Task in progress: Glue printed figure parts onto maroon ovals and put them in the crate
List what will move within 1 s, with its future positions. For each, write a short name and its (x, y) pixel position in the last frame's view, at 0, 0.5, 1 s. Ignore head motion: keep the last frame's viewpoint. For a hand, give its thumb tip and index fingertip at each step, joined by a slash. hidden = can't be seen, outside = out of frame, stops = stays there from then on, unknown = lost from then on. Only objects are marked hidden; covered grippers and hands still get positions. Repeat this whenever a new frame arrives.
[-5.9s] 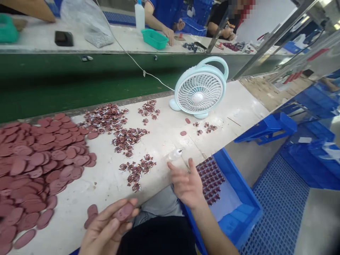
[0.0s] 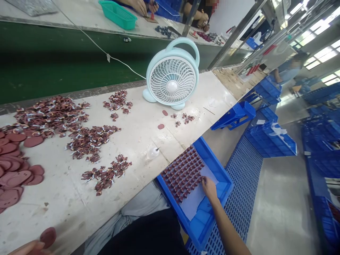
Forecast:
right hand: (200, 176)/(200, 174) (203, 172)/(203, 171) (167, 154)/(147, 164)

